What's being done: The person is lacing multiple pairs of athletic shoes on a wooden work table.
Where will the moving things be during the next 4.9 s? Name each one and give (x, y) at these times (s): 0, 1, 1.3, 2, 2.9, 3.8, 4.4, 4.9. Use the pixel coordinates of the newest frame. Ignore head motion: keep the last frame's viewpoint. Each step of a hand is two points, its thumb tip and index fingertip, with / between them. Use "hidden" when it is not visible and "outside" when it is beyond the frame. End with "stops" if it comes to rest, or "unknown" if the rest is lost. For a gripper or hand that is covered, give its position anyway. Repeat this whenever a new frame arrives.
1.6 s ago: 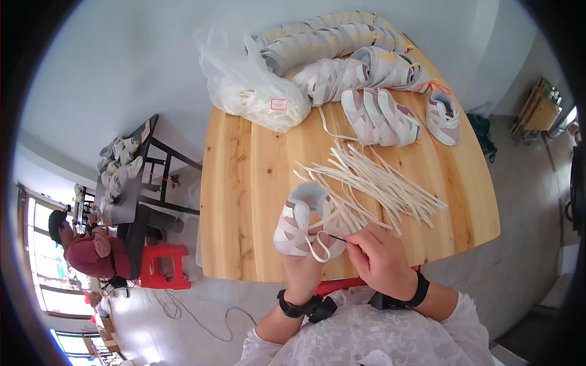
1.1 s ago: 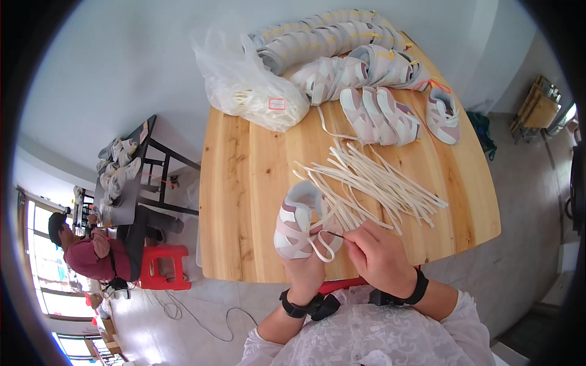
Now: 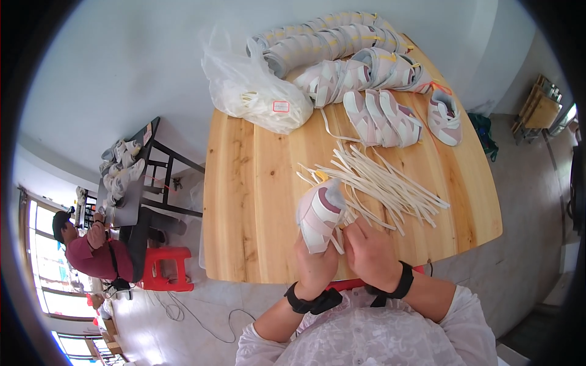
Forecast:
white and pink shoe upper: (320, 215) (315, 204) (314, 206) (322, 201) (332, 233) (329, 233) (334, 225) (333, 224)
green-handled lacing awl: (342, 230) (338, 224) (334, 224) (347, 224) (356, 227) (362, 228) (363, 215) (361, 219)
cream shoelace: (338, 240) (330, 233) (329, 233) (334, 228) (346, 254) (343, 249) (354, 243) (352, 245)
left hand: (330, 234)/(332, 221) (325, 226)/(327, 213) (322, 228)/(324, 213) (324, 218)/(324, 209) (336, 242)/(333, 231) (343, 246)/(338, 230) (346, 245)/(342, 230) (339, 243)/(335, 228)
right hand: (348, 235)/(349, 233) (341, 231)/(339, 222) (338, 230)/(332, 223) (355, 237)/(361, 234) (358, 233)/(357, 224) (355, 233)/(353, 222) (346, 225)/(340, 206) (348, 229)/(340, 208)

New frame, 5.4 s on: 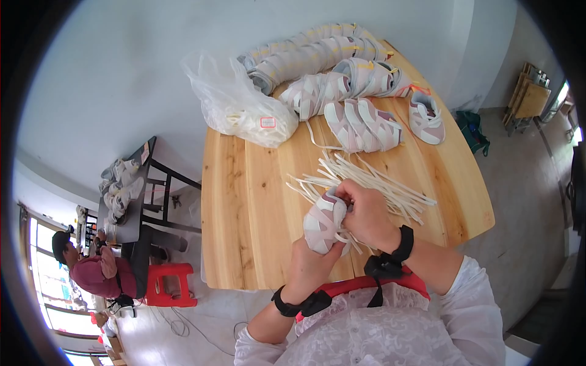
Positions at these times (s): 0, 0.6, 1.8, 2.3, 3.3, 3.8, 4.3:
white and pink shoe upper: (325, 223) (318, 233) (323, 227) (325, 224) (334, 238) (335, 227) (326, 227)
green-handled lacing awl: (349, 207) (359, 232) (360, 221) (360, 212) (359, 231) (353, 226) (364, 227)
cream shoelace: (347, 239) (332, 241) (338, 237) (336, 239) (349, 249) (352, 244) (344, 238)
left hand: (341, 242)/(335, 229) (334, 252)/(323, 224) (325, 244)/(327, 232) (319, 235)/(324, 224) (334, 241)/(332, 226) (353, 248)/(348, 229) (348, 246)/(336, 221)
right hand: (337, 210)/(336, 196) (347, 244)/(343, 230) (352, 224)/(352, 214) (341, 222)/(341, 212) (354, 240)/(350, 233) (350, 233)/(341, 218) (353, 226)/(351, 217)

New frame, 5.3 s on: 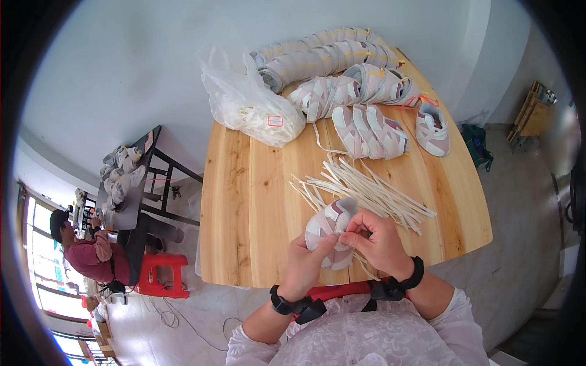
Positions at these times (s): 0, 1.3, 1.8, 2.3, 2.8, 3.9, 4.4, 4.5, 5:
white and pink shoe upper: (330, 230) (324, 231) (321, 232) (318, 225) (317, 224) (327, 243) (329, 239) (326, 238) (322, 231)
green-handled lacing awl: (363, 231) (344, 244) (340, 241) (337, 241) (333, 240) (353, 230) (358, 224) (356, 233) (375, 225)
cream shoelace: (341, 247) (336, 252) (335, 252) (338, 252) (333, 250) (343, 257) (343, 252) (340, 251) (344, 236)
left hand: (332, 237)/(333, 225) (326, 238)/(325, 229) (326, 240)/(325, 232) (323, 242)/(327, 231) (324, 242)/(328, 233) (326, 246)/(330, 222) (328, 244)/(330, 224) (325, 243)/(329, 225) (317, 253)/(319, 229)
right hand: (342, 237)/(351, 233) (353, 253)/(354, 249) (352, 252)/(353, 250) (342, 249)/(343, 248) (337, 245)/(337, 245) (338, 245)/(333, 232) (349, 231)/(352, 224) (348, 231)/(348, 220) (354, 230)/(355, 216)

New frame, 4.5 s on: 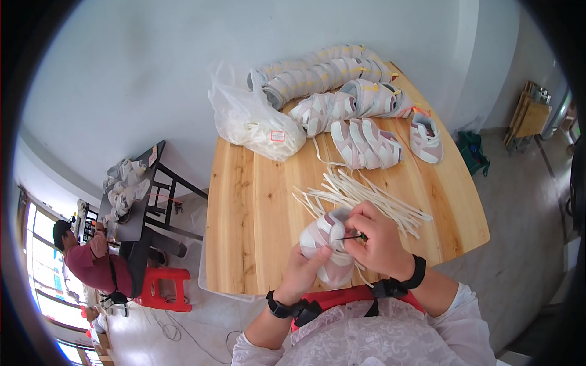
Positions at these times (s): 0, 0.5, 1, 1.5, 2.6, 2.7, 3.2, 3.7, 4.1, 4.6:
white and pink shoe upper: (328, 243) (324, 237) (323, 233) (332, 235) (339, 238) (339, 237) (328, 234) (327, 235) (323, 234) (320, 234)
green-handled lacing awl: (356, 237) (374, 230) (379, 234) (374, 236) (371, 229) (369, 228) (372, 239) (355, 255) (361, 239) (342, 244)
cream shoelace: (342, 254) (345, 241) (344, 240) (347, 249) (351, 265) (349, 264) (349, 242) (337, 258) (343, 249) (335, 254)
left hand: (327, 249)/(330, 232) (320, 257)/(321, 236) (315, 245)/(319, 226) (327, 249)/(331, 230) (348, 252)/(348, 221) (348, 249)/(346, 219) (336, 246)/(334, 215) (338, 249)/(337, 217) (334, 245)/(333, 213) (329, 247)/(328, 216)
right hand: (349, 236)/(348, 225) (354, 235)/(355, 222) (365, 234)/(364, 229) (352, 240)/(361, 237) (349, 247)/(347, 224) (348, 243)/(346, 221) (361, 239)/(360, 235) (349, 249)/(351, 246) (354, 244)/(359, 239) (352, 246)/(355, 243)

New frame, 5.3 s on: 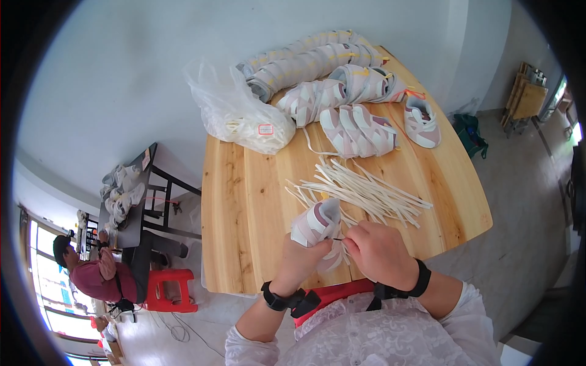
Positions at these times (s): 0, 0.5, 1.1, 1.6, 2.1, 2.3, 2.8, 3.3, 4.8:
white and pink shoe upper: (318, 229) (320, 222) (320, 223) (309, 210) (320, 212) (320, 212) (320, 214) (310, 208) (320, 217)
green-handled lacing awl: (340, 240) (340, 233) (342, 229) (335, 221) (339, 221) (339, 221) (339, 221) (338, 221) (350, 211)
cream shoelace: (336, 253) (339, 248) (337, 245) (328, 235) (341, 239) (339, 239) (333, 238) (328, 237) (344, 239)
left hand: (329, 246)/(326, 218) (333, 231)/(328, 221) (324, 230)/(321, 220) (321, 219)/(315, 197) (331, 222)/(330, 213) (329, 224)/(330, 217) (327, 224)/(329, 215) (321, 214)/(315, 194) (334, 229)/(327, 199)
right hand: (348, 243)/(354, 240) (343, 236)/(347, 237) (340, 232)/(338, 229) (347, 233)/(340, 222) (344, 228)/(344, 225) (342, 229)/(339, 227) (338, 236)/(340, 227) (346, 227)/(345, 222) (353, 215)/(351, 206)

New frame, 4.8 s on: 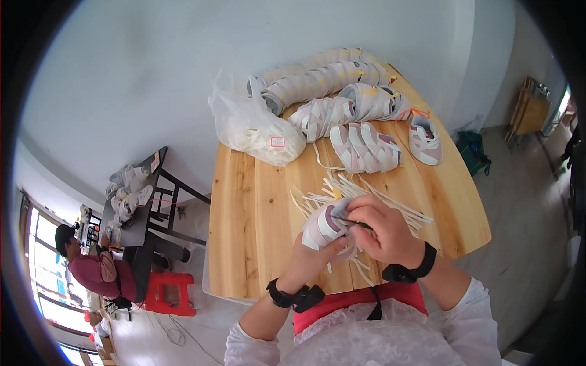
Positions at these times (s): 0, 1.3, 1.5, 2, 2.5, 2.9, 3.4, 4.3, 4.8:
white and pink shoe upper: (327, 227) (325, 263) (326, 261) (330, 241) (323, 236) (315, 246) (329, 238) (328, 271) (326, 270)
green-handled lacing awl: (355, 222) (343, 263) (346, 262) (342, 247) (348, 244) (352, 286) (351, 293) (349, 304) (359, 299)
cream shoelace: (348, 249) (340, 266) (341, 264) (338, 252) (331, 261) hidden hidden (351, 257) (349, 254)
left hand: (339, 239)/(334, 211) (339, 266)/(342, 241) (335, 263)/(340, 236) (325, 256)/(324, 229) (318, 258)/(316, 235) (307, 264)/(304, 239) (297, 248)/(324, 241) (342, 298)/(345, 260) (333, 302)/(334, 263)
right hand: (358, 225)/(356, 217) (356, 258)/(354, 251) (357, 262)/(355, 254) (360, 247)/(353, 241) (352, 255)/(347, 252) (352, 276)/(343, 272) (347, 266)/(339, 253) (357, 283)/(355, 279) (354, 283)/(345, 272)

